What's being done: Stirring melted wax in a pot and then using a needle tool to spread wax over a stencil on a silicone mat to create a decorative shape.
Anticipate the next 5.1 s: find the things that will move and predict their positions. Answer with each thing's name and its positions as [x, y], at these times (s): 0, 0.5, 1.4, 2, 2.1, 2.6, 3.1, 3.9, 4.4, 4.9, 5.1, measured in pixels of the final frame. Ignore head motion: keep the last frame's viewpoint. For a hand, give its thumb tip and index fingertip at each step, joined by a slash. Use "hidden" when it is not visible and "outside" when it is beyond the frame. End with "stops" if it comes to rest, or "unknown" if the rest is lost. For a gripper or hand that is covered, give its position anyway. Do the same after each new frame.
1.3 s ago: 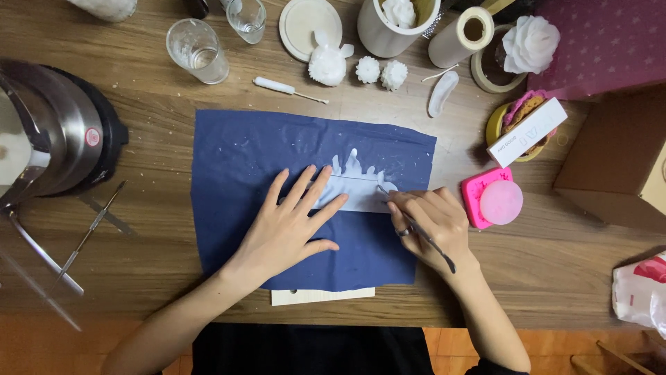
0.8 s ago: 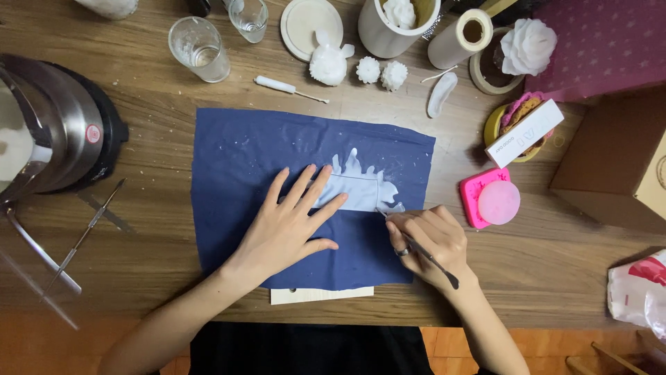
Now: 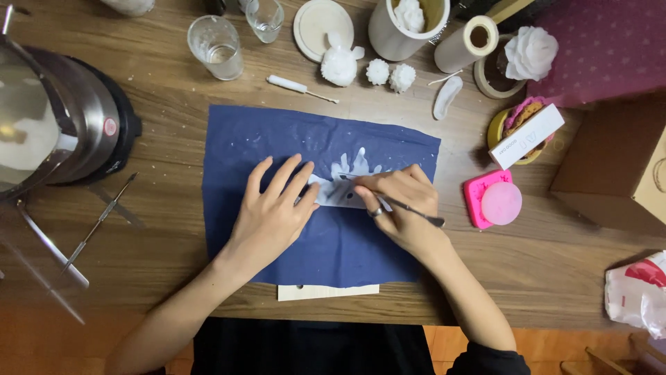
double-ended metal sculpting tool: [392, 201] [386, 197] [367, 221] [362, 242] [369, 258] [357, 268] [361, 263] [386, 269] [360, 273] [354, 260] [354, 257]
small white wax scrap: [317, 187] [317, 187] [317, 187] [317, 187] [317, 187] [325, 191] [326, 190] [231, 166] hidden hidden hidden
left hand: [321, 201]/[317, 188] [318, 203]/[319, 184] [319, 204]/[321, 182] [318, 204]/[322, 183] [318, 205]/[322, 183] [322, 201]/[325, 187] [319, 189]/[318, 187] [218, 168]/[213, 170] [144, 183]/[118, 168] [291, 210]/[312, 191] [287, 211]/[304, 201]
right hand: [358, 186]/[357, 185] [354, 181]/[354, 183] [342, 204]/[343, 205] [335, 224]/[333, 223] [338, 234]/[336, 228] [333, 245]/[333, 235] [337, 241]/[336, 229] [358, 246]/[355, 235] [332, 260]/[333, 248] [332, 249]/[326, 236] [335, 247]/[326, 235]

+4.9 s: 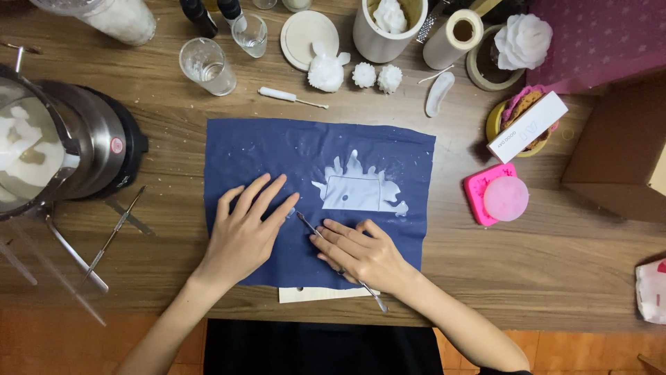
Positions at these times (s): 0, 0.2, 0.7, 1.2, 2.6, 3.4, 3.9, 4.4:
double-ended metal sculpting tool: [341, 261] [342, 258] [360, 269] [415, 283] [413, 270] [411, 267] stops
long jagged white wax strip: [366, 172] [366, 172] [366, 172] [366, 172] [374, 175] [387, 177] [359, 161] [307, 161]
left hand: [281, 215]/[300, 196] [278, 216]/[294, 206] [287, 212]/[293, 208] [296, 200]/[292, 211] [386, 192]/[384, 203] [396, 170]/[396, 177] [356, 151]/[360, 150] [283, 155]/[289, 154]
right hand: [319, 251]/[314, 239] [322, 249]/[314, 238] [347, 273]/[331, 248] [407, 260]/[397, 249] [404, 243]/[397, 232] stops

